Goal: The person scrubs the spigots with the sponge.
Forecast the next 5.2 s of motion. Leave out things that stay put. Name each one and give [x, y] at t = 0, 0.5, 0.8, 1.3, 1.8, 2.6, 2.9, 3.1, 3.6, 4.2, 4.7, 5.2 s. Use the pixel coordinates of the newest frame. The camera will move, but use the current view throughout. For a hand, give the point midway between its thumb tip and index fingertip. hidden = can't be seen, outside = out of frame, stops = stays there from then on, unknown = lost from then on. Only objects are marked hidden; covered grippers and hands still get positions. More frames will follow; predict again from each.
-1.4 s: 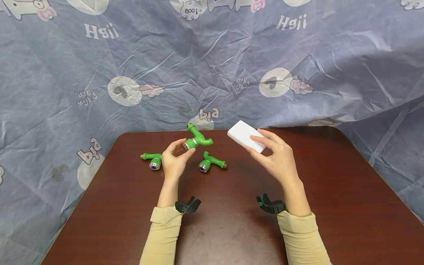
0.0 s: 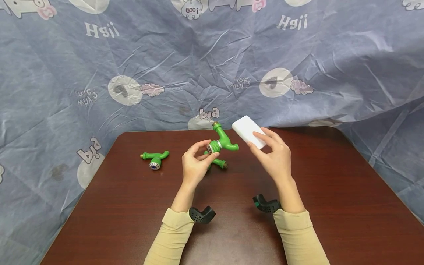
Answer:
white sponge: [250, 132] [232, 139] [254, 134] [231, 140] [246, 137] [239, 140] [235, 141] [235, 140] [234, 142] [237, 138] [243, 135] [248, 134]
green spigot: [223, 141] [223, 143] [225, 142] [221, 143] [223, 141] [221, 145] [221, 149] [220, 148] [219, 151] [223, 152] [225, 151] [226, 150]
left hand: [219, 147] [222, 149] [221, 149] [220, 148] [219, 148] [222, 152] [223, 153] [222, 153] [222, 153] [225, 155] stops
right hand: [255, 140] [241, 146] [258, 139] [242, 147] [254, 142] [248, 146] [245, 149] [245, 149] [245, 150] [248, 146] [252, 143] [256, 142]

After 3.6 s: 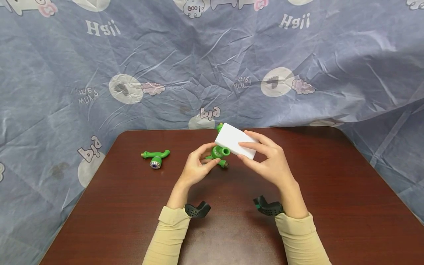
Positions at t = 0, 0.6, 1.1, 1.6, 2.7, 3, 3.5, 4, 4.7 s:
white sponge: [236, 141] [238, 138] [245, 134] [249, 133] [243, 138] [239, 141] [238, 141] [235, 143] [239, 138]
right hand: [246, 150] [250, 145] [254, 142] [257, 142] [252, 147] [248, 149] [247, 148] [244, 149] [246, 147]

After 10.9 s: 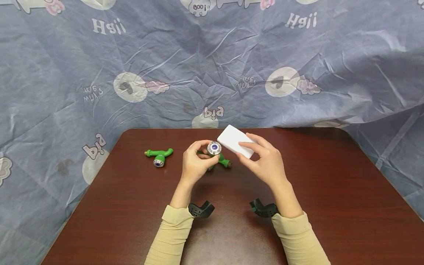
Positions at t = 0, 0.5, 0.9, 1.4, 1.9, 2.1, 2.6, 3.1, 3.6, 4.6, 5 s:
white sponge: [237, 142] [228, 145] [226, 147] [239, 140] [235, 143] [235, 143] [234, 144] [236, 141] [229, 144] [253, 136] [231, 143]
green spigot: [215, 149] [215, 151] [214, 154] [213, 150] [213, 150] [213, 150] [213, 148] [220, 149] [215, 150] [218, 138] [214, 137]
right hand: [243, 151] [237, 153] [237, 154] [247, 148] [244, 151] [244, 152] [242, 153] [244, 149] [239, 152] [258, 143] [242, 152]

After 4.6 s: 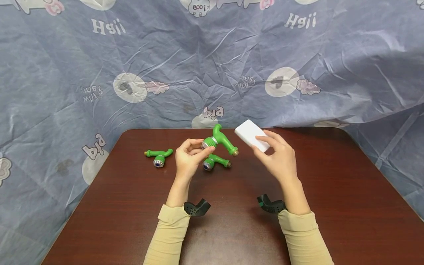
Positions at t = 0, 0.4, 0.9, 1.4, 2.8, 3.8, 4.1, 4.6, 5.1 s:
white sponge: [252, 136] [231, 143] [247, 134] [248, 134] [248, 134] [248, 135] [248, 135] [247, 135] hidden
green spigot: [218, 138] [214, 137] [211, 134] [197, 131] [190, 150] [189, 153] stops
left hand: [213, 145] [213, 145] [207, 142] [192, 136] [187, 153] [181, 150] [170, 146] [165, 153] [164, 159]
right hand: [258, 143] [242, 152] [256, 143] stops

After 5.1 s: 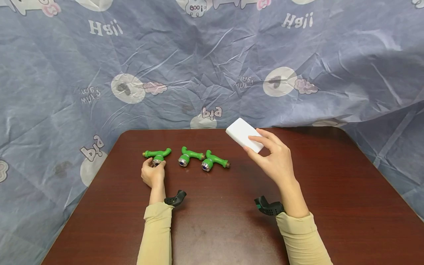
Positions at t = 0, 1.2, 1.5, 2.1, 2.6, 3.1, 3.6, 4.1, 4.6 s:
white sponge: hidden [236, 139] [229, 141] [249, 136] [229, 144] [230, 142] [239, 138] [249, 137] [242, 138]
green spigot: [158, 155] [215, 141] [218, 144] [230, 145] [223, 147] [222, 148] [221, 144] [219, 141] [216, 138]
left hand: [162, 160] [212, 147] [220, 148] [223, 151] [222, 150] [221, 150] [218, 147] [213, 146] [211, 147]

